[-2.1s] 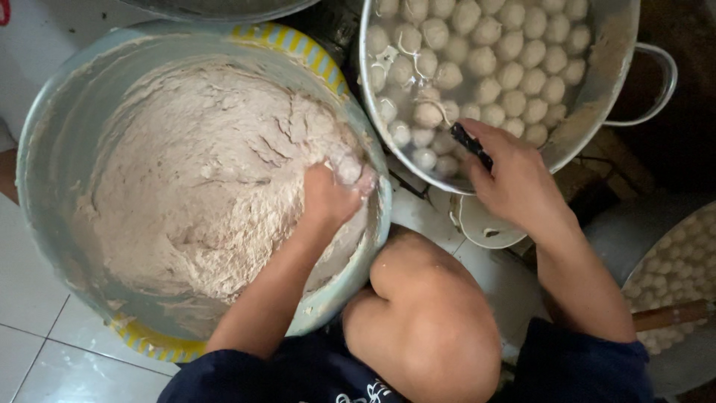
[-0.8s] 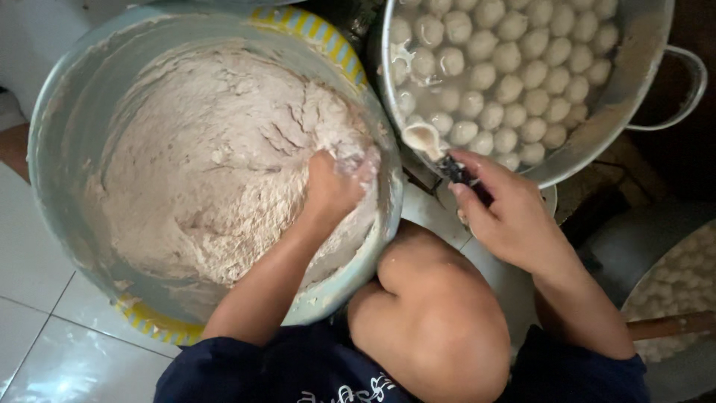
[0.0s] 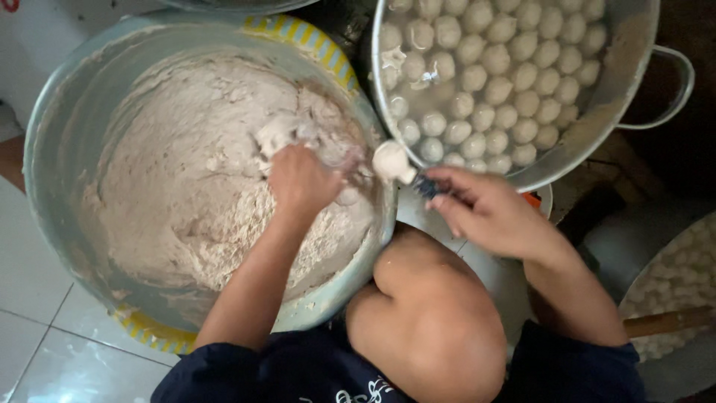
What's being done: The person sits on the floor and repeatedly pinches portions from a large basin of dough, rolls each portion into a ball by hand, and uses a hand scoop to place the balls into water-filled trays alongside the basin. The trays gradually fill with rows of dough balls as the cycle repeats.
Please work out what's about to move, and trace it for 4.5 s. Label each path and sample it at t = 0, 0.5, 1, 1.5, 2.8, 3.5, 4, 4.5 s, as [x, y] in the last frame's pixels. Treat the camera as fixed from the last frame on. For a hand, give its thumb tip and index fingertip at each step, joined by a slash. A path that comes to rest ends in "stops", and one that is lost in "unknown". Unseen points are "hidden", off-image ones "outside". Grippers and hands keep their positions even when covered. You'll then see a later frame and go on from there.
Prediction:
small scoop with black handle: [416, 179] [474, 101] [414, 185] [457, 144] [481, 110] [420, 186] [440, 167] [432, 179]
left hand: [356, 169]/[314, 169] [380, 158]/[363, 174] [393, 183]/[380, 174] [377, 165]/[361, 166] [367, 216]/[335, 220] [389, 179]/[377, 175] [375, 161]/[353, 168] [389, 174]/[378, 176]
right hand: [439, 202]/[424, 172] [489, 132]/[498, 102] [433, 214]/[427, 179] [469, 175]/[468, 136] [493, 141]/[494, 104] [441, 212]/[434, 182] [456, 193]/[448, 157] [453, 204]/[447, 168]

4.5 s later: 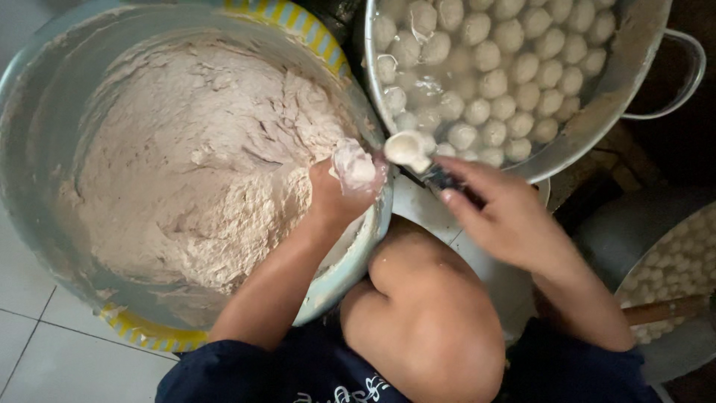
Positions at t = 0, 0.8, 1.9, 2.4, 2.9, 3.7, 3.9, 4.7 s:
small scoop with black handle: [428, 170] [474, 98] [454, 127] [411, 173] [415, 179] [469, 169] [475, 170] [387, 216]
pale sticky dough: [213, 165] [218, 164] [216, 167] [214, 166] [218, 167] [231, 173] [229, 167] [236, 165]
left hand: [384, 164]/[373, 166] [369, 156]/[355, 148] [371, 146]/[357, 149] [387, 167]/[380, 163] [354, 156]/[329, 154] [239, 111]/[220, 117] [244, 121]/[216, 127] [249, 167]/[223, 167]
right hand: [449, 197]/[444, 159] [485, 134]/[490, 90] [469, 157]/[469, 118] [428, 203]/[422, 166] [431, 208]/[416, 174] [467, 196]/[473, 159] [468, 197]/[476, 163] [395, 242]/[384, 193]

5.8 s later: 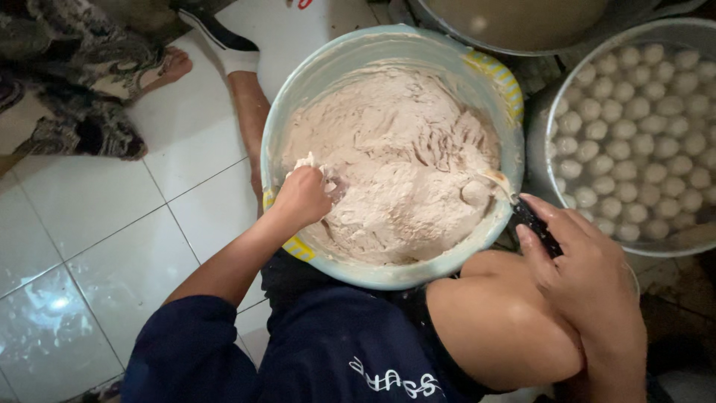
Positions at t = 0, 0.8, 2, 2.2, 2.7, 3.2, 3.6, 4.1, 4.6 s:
small scoop with black handle: [518, 205] [627, 200] [614, 228] [586, 205] [591, 201] [531, 226] [518, 225] [588, 190] [530, 215]
left hand: [343, 186]/[321, 189] [357, 196]/[349, 178] [383, 34]/[368, 21] [374, 92]/[356, 88] [473, 212]/[450, 200] [493, 219]/[484, 213] [480, 227]/[466, 208] [493, 203]/[480, 201] [491, 222]/[488, 212]
right hand: [520, 230]/[527, 195] [609, 214]/[616, 209] [600, 241]/[614, 229] [588, 229]/[601, 210] [599, 228]/[613, 214] [538, 245]/[543, 219] [525, 246]/[521, 223] [592, 212]/[607, 194] [537, 239]/[543, 214]

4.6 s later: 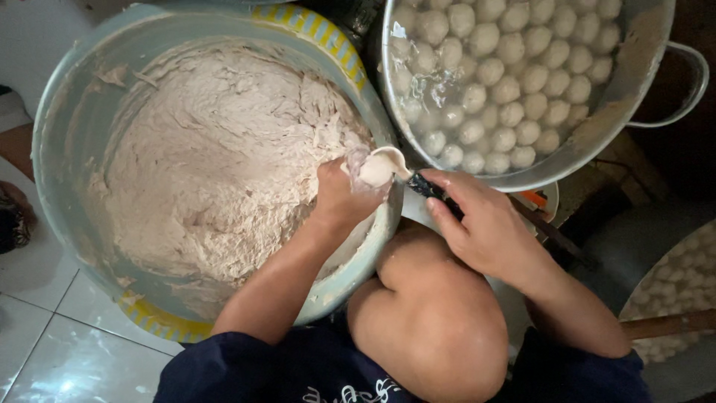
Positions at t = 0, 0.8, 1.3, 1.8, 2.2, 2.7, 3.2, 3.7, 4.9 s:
small scoop with black handle: [412, 179] [451, 159] [409, 188] [463, 106] [489, 100] [413, 177] [407, 181] [414, 159] [409, 168]
pale sticky dough: [233, 166] [235, 165] [232, 168] [237, 170] [229, 166] [230, 166] [240, 172] [250, 172] [253, 175]
left hand: [389, 176]/[381, 167] [383, 162]/[375, 164] [381, 170]/[361, 163] [375, 156]/[356, 157] [390, 151]/[376, 162] [391, 177]/[384, 166] [342, 152]/[314, 150] [333, 160]/[316, 157] [234, 56]/[220, 63]
right hand: [429, 204]/[425, 172] [466, 183]/[467, 148] [427, 208]/[415, 175] [473, 135]/[472, 96] [491, 136]/[499, 101] [430, 204]/[423, 168] [425, 206]/[415, 171] [424, 186]/[422, 152] [419, 192]/[418, 156]

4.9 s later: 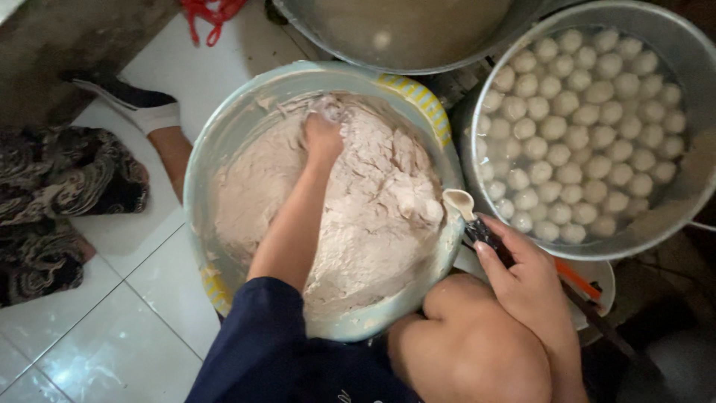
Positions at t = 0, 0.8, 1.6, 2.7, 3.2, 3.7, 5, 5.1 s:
small scoop with black handle: [473, 224] [558, 239] [599, 291] [538, 206] [579, 215] hidden [515, 213] [510, 216]
left hand: [346, 111]/[333, 114] [410, 203]/[391, 186] [408, 202]/[386, 182] [408, 216]/[381, 209] [411, 206]/[382, 200] [401, 200]/[388, 187] [338, 192]/[342, 163] [296, 165]/[300, 150]
right hand: [479, 246]/[483, 216] [545, 246]/[553, 221] [636, 272]/[655, 267] [544, 222]/[546, 199] [572, 222]/[594, 193] outside [509, 226]/[529, 196] [495, 229]/[511, 201]

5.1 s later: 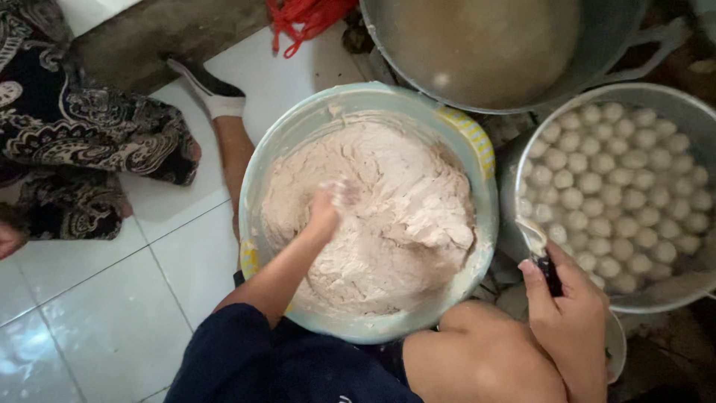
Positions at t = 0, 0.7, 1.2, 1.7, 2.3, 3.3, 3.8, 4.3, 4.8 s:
small scoop with black handle: [540, 256] [580, 255] [600, 251] [501, 263] [525, 259] [569, 251] [553, 251] [534, 250] [484, 271]
left hand: [350, 172]/[354, 160] [414, 138]/[398, 132] [456, 248]/[447, 242] [470, 262]/[464, 247] [454, 248]/[440, 233] [440, 232]/[424, 235] [441, 229]/[421, 237] [458, 246]/[449, 237] [463, 266]/[459, 252]
right hand: [524, 264]/[542, 243] [573, 265]/[586, 246] [590, 266]/[605, 255] [506, 282]/[509, 256] [524, 281]/[522, 255] [579, 275]/[590, 258] [418, 330]/[382, 311] [534, 271]/[545, 246] [494, 291]/[494, 265]

